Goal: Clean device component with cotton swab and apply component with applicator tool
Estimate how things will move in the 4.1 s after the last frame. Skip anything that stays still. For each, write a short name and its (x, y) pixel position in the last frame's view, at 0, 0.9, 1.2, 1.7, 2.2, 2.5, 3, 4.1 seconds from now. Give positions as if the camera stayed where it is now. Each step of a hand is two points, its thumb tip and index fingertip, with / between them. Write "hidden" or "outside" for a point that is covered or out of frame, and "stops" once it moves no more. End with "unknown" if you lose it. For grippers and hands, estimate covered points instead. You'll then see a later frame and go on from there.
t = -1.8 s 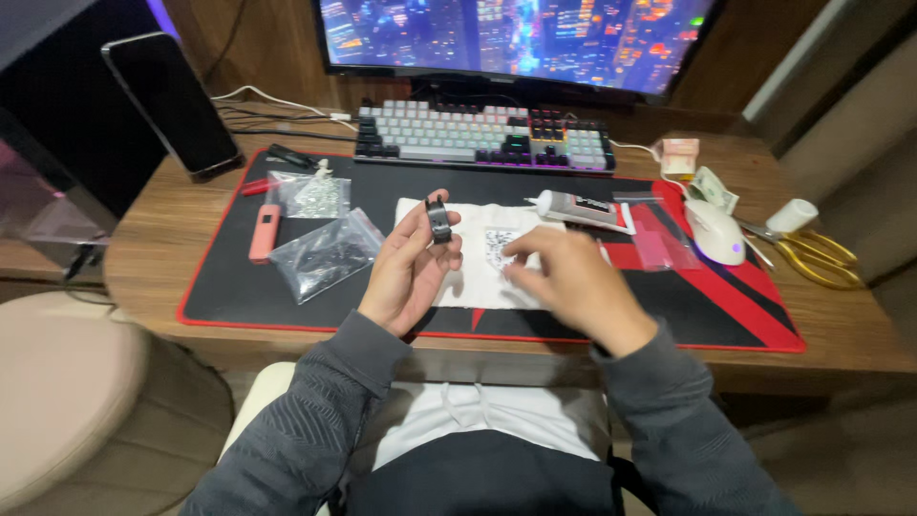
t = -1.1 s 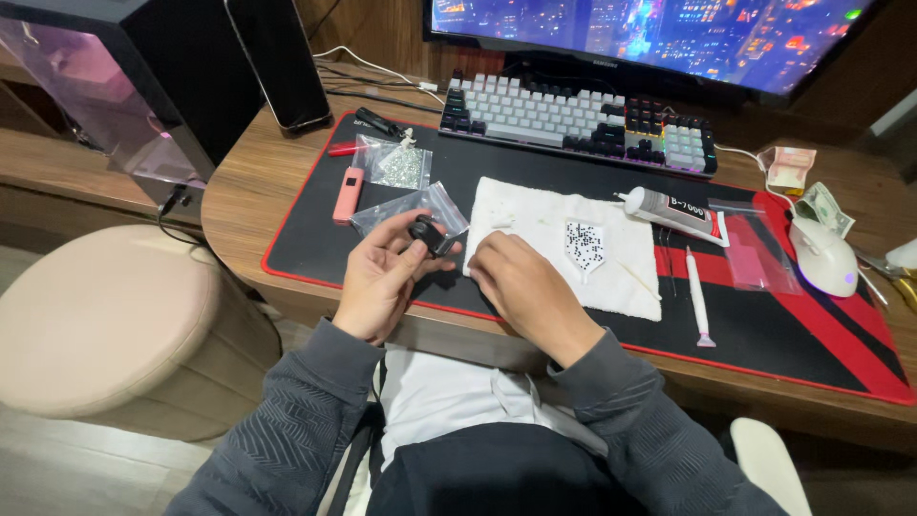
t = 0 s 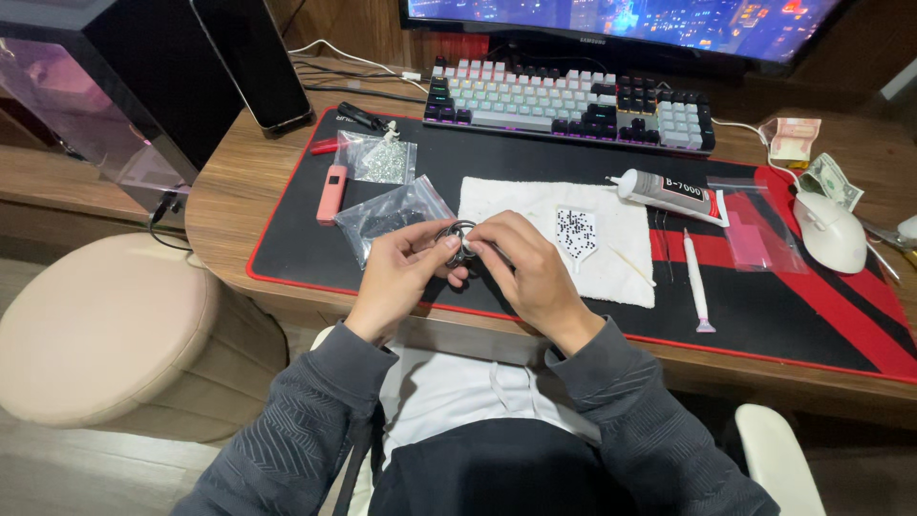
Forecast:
left hand: (459, 241)/(457, 224) (435, 232)/(450, 214) (436, 235)/(452, 215) (442, 234)/(455, 214) (452, 243)/(466, 223) (444, 233)/(453, 215) (452, 233)/(458, 222) (457, 240)/(464, 227)
right hand: (473, 242)/(466, 238) (490, 232)/(487, 231) (489, 231)/(481, 223) (490, 231)/(486, 230) (491, 231)/(486, 228) (482, 244)/(480, 232) (476, 247)/(469, 246) (475, 246)/(473, 243)

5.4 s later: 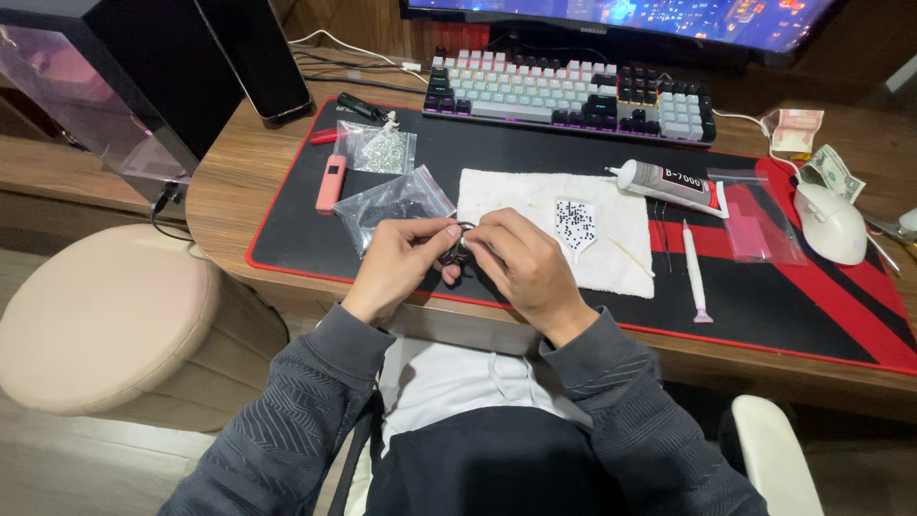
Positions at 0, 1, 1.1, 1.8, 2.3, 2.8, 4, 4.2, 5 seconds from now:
black plastic clip-like component: (458, 247) (431, 221) (440, 227) (602, 271) (581, 301) (579, 293) (570, 303) (563, 301) (572, 290)
white cloth: (557, 231) (555, 230) (555, 231) (575, 224) stops
left hand: (459, 229)/(465, 221) (417, 204)/(446, 190) (425, 211)/(455, 193) (586, 299)/(584, 235) (595, 299)/(571, 276) (576, 308)/(584, 270) (577, 304)/(571, 282) (583, 276)/(567, 281) (562, 307)/(579, 269)
right hand: (471, 240)/(469, 237) (466, 248)/(464, 248) (486, 237)/(472, 238) (625, 296)/(634, 236) (630, 316)/(619, 267) (632, 299)/(619, 261) (616, 325)/(611, 278) (605, 329)/(609, 284) (611, 306)/(612, 265)

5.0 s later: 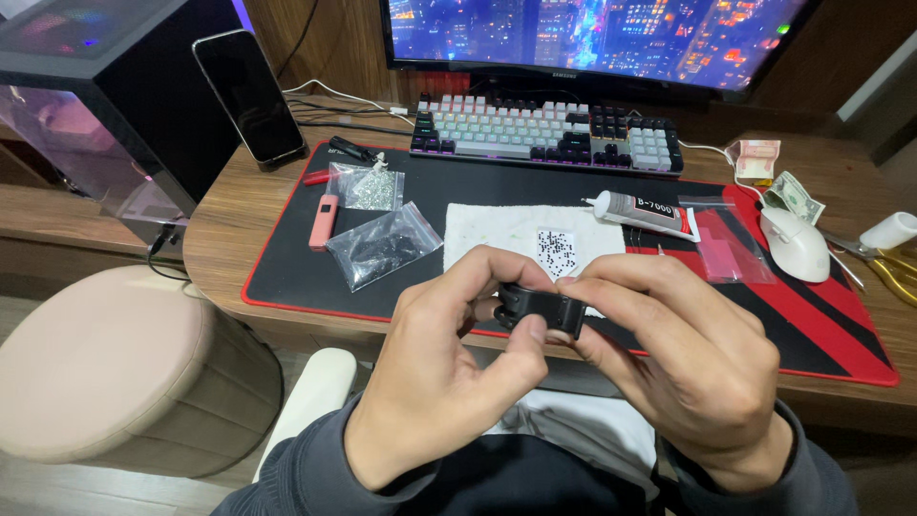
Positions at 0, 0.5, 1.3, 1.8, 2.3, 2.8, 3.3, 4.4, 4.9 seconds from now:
black plastic clip-like component: (540, 311) (518, 319) (524, 317) (516, 302) (521, 297) (529, 280) (535, 279) (554, 271) (517, 243)
left hand: (531, 327)/(545, 291) (545, 311)/(527, 312) (516, 286)/(528, 295) (468, 246)/(518, 267) (532, 286)/(545, 276) (496, 267)/(501, 268) (533, 295)/(516, 233) (549, 299)/(559, 243) (514, 258)/(519, 229)
right hand: (575, 324)/(575, 286) (561, 348)/(560, 303) (554, 344)/(551, 295) (565, 306)/(553, 282) (570, 294)/(554, 263) (564, 293)/(561, 256) (558, 303)/(573, 270) (573, 290)/(581, 252) (743, 215)/(730, 236)

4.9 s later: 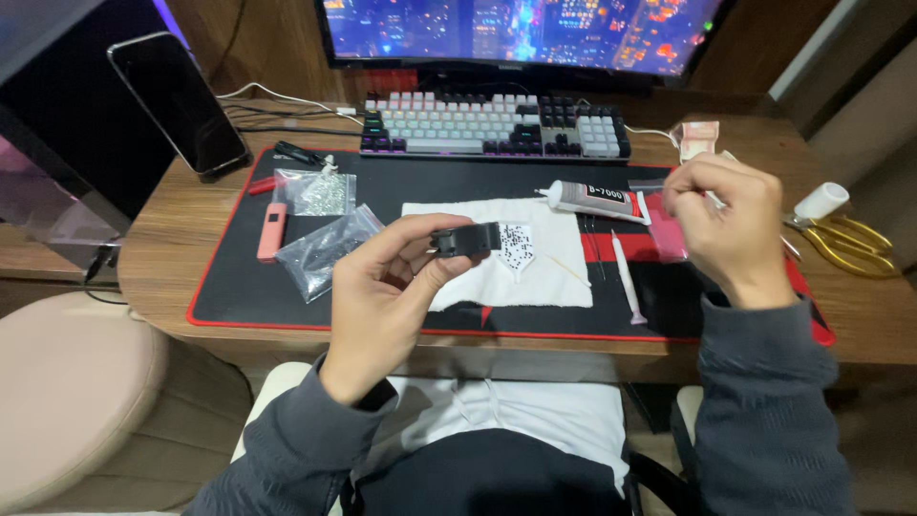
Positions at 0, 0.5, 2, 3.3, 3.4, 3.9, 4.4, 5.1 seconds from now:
black plastic clip-like component: (466, 241) (446, 252) (461, 271) (458, 266) (456, 266) (450, 264) (456, 269) (457, 271)
B-7000 glue tube: (595, 199) (595, 199) (595, 199) (579, 168) (583, 147) (575, 190) (594, 211) (594, 211)
cotton swab: (569, 269) (569, 269) (569, 269) (569, 269) (569, 269) (569, 269) (569, 269) (558, 243)
left hand: (464, 257)/(466, 227) (448, 268)/(446, 237) (468, 284)/(461, 257) (464, 281)/(456, 254) (463, 281)/(454, 254) (456, 280)/(446, 251) (464, 285)/(455, 257) (463, 287)/(456, 259)
right hand: (684, 196)/(674, 217) (602, 224)/(598, 220) (630, 250)/(632, 247) (587, 188)/(588, 148) (590, 173)/(599, 126) (593, 205)/(577, 173) (587, 228)/(580, 214) (571, 240)/(569, 238)

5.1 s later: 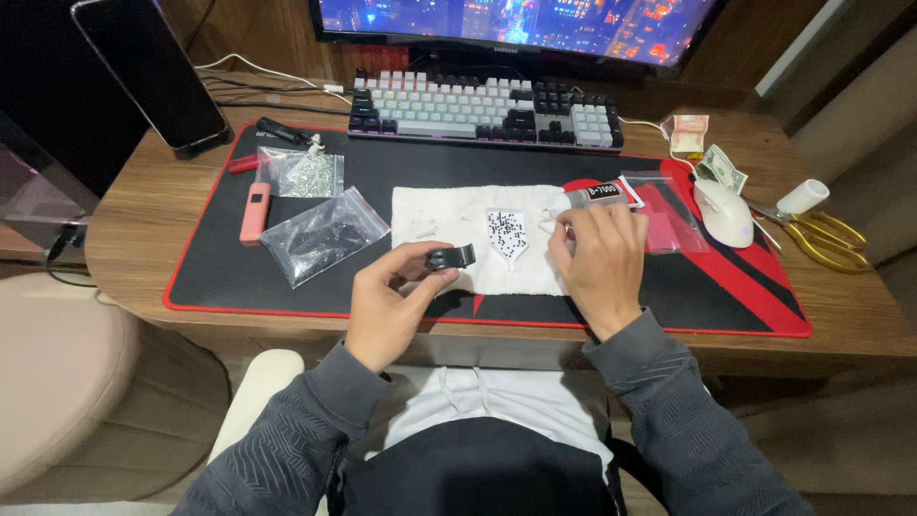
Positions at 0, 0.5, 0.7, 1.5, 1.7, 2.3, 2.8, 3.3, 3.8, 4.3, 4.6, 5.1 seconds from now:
black plastic clip-like component: (450, 258) (447, 258) (448, 258) (453, 257) (483, 265) (619, 324) (617, 345) (620, 354) (600, 315) (604, 325) stops
cotton swab: (552, 232) (551, 230) (551, 230) (561, 207) (669, 213) (702, 311) (688, 324) (680, 330) (633, 306) (623, 322) (623, 329) (619, 329)
left hand: (456, 275)/(450, 246) (453, 275)/(446, 246) (452, 274)/(447, 246) (457, 274)/(450, 246) (484, 285)/(483, 258) (597, 333)/(614, 302) (603, 364)/(606, 319) (602, 369)/(616, 323) (583, 323)/(610, 286) (582, 326)/(601, 292) (584, 334)/(599, 297) (588, 342)/(598, 301)
right hand: (564, 230)/(562, 227) (563, 228)/(560, 227) (563, 227)/(558, 226) (573, 212)/(579, 215) (688, 213)/(708, 211) (735, 295)/(723, 285) (713, 304)/(695, 298) (697, 318)/(677, 306) (656, 291)/(642, 284) (649, 305)/(636, 297) (654, 311)/(640, 303) (650, 314)/(637, 301)

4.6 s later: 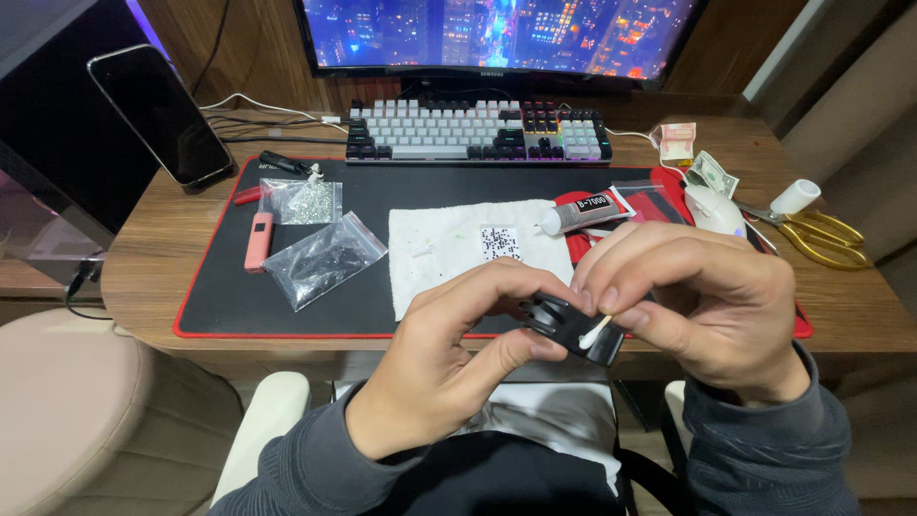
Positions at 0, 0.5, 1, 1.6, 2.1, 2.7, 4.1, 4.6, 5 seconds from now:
cotton swab: (595, 331) (590, 331) (592, 331) (594, 335) (592, 338) (589, 336) (615, 319) (590, 336) (586, 334)
right hand: (620, 312)/(610, 305) (616, 315)/(606, 303) (621, 311)/(611, 303) (623, 319)/(612, 308) (623, 321)/(612, 310) (621, 320)/(609, 310) (638, 302)/(627, 288) (621, 314)/(607, 309) (609, 312)/(605, 306)

